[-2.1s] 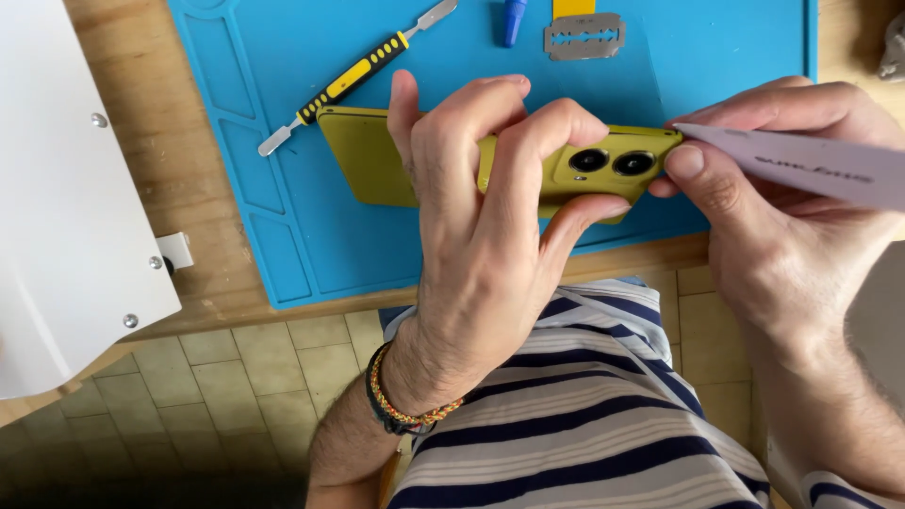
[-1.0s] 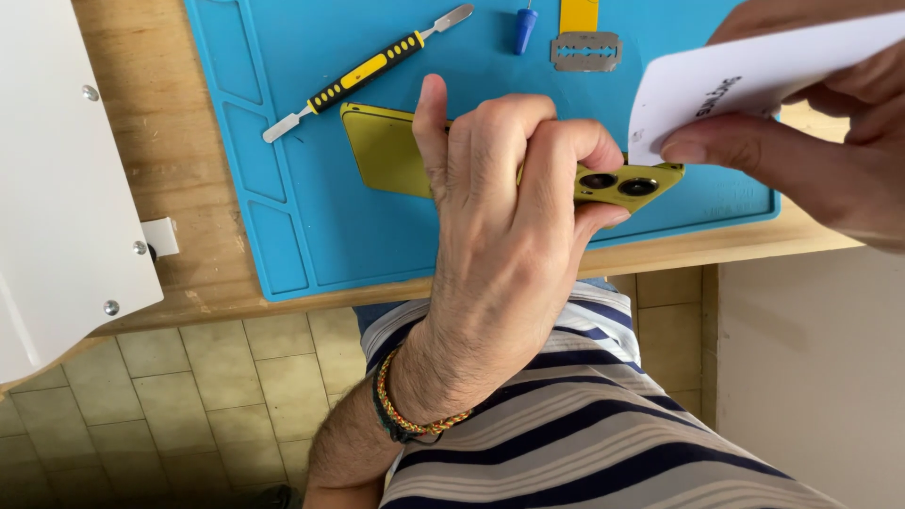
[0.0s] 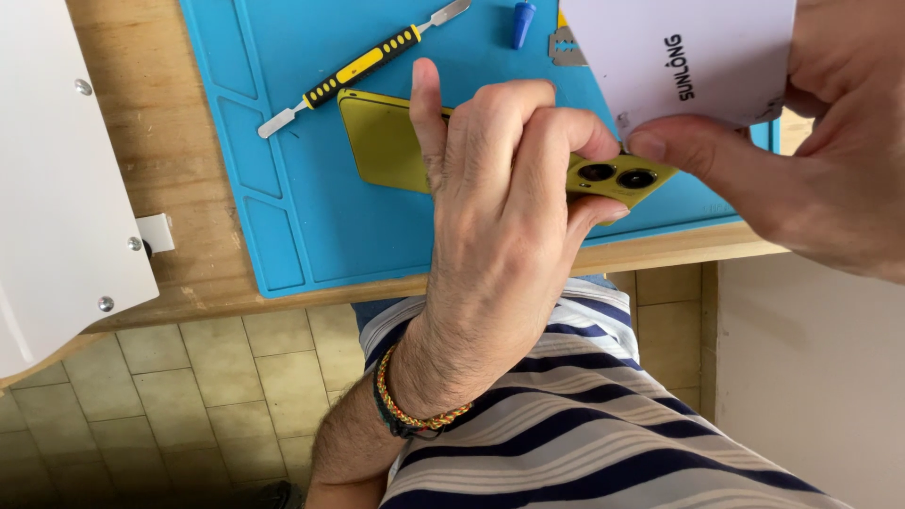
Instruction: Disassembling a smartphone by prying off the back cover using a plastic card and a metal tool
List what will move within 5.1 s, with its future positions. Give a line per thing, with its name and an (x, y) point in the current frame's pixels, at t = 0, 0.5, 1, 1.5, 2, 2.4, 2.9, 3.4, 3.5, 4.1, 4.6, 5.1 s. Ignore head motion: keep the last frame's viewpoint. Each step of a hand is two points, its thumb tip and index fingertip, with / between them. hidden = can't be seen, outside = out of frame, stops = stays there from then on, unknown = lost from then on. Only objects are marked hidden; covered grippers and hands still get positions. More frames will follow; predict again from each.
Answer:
white SUNLONG plastic card: (682, 49) (714, 49) (699, 49) (723, 60) (723, 65) (768, 67) (735, 59) (783, 62) (785, 58) (776, 64) (768, 70) (796, 67)
left hand: (629, 191)/(589, 151) (637, 204)/(592, 150) (631, 219)/(590, 147) (605, 209)/(586, 152) (625, 223)/(588, 150) (622, 217)/(590, 155) (620, 219)/(593, 153) (553, 117)/(578, 165) (551, 120)/(575, 167) (547, 121)/(576, 167) (534, 130)/(571, 171) (518, 172)/(569, 171)
right hand: (645, 130)/(680, 122) (663, 128)/(686, 102) (659, 124)/(691, 122) (667, 130)/(704, 107) (673, 129)/(704, 111) (699, 140)/(775, 115) (670, 131)/(702, 107) (708, 147)/(763, 148) (713, 148)/(765, 120) (706, 140)/(785, 136) (704, 143)/(779, 105) (720, 145)/(806, 121)

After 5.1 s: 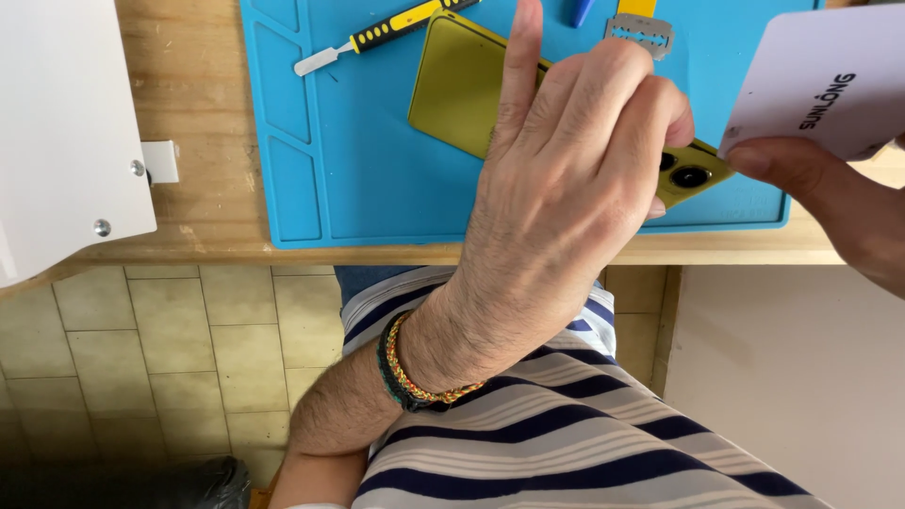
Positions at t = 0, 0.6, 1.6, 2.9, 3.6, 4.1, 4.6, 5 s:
yellow-green smartphone: (566, 117) (570, 116) (568, 114) (587, 116) stops
white SUNLONG plastic card: (829, 85) (814, 94) (817, 96) (882, 155) (843, 117) (803, 98) (807, 121) (863, 128)
left hand: (575, 141)/(645, 139) (606, 164)/(656, 132) (574, 138)/(650, 141) (692, 191)/(686, 124) (687, 171)/(681, 135) (707, 179)/(681, 133) (686, 173)/(677, 139) (676, 189)/(679, 135)
right hand: (746, 151)/(825, 138) (716, 139)/(799, 76) (738, 160)/(810, 128) (780, 158)/(787, 173) (731, 168)/(773, 151) (707, 164)/(763, 95) (740, 192)/(811, 133) (785, 165)/(759, 175)

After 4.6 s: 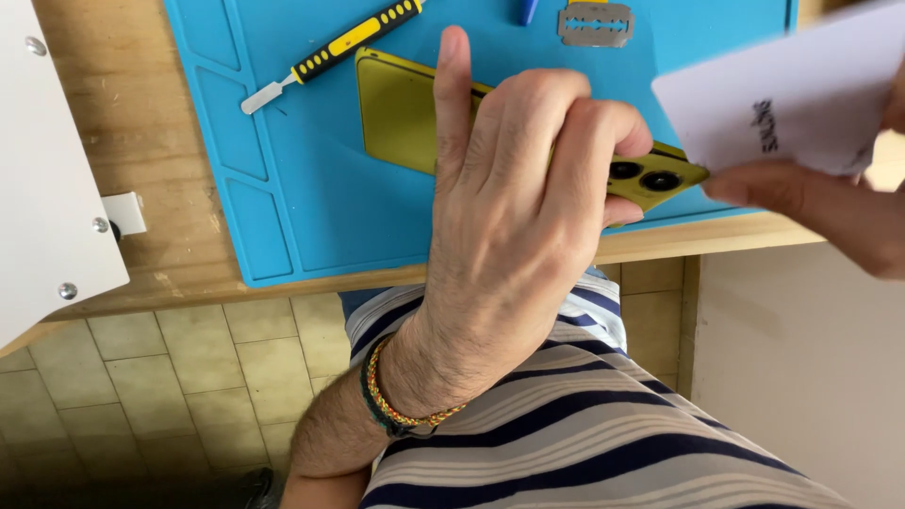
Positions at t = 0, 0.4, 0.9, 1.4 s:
white SUNLONG plastic card: (786, 96) (848, 98) (835, 101) (828, 92)
left hand: (645, 175)/(613, 152) (640, 191)/(616, 146) (624, 177)/(617, 152) (547, 147)/(609, 161)
right hand: (720, 180)/(794, 108) (767, 147)/(743, 157) (722, 151)/(726, 150) (726, 156)/(798, 147)

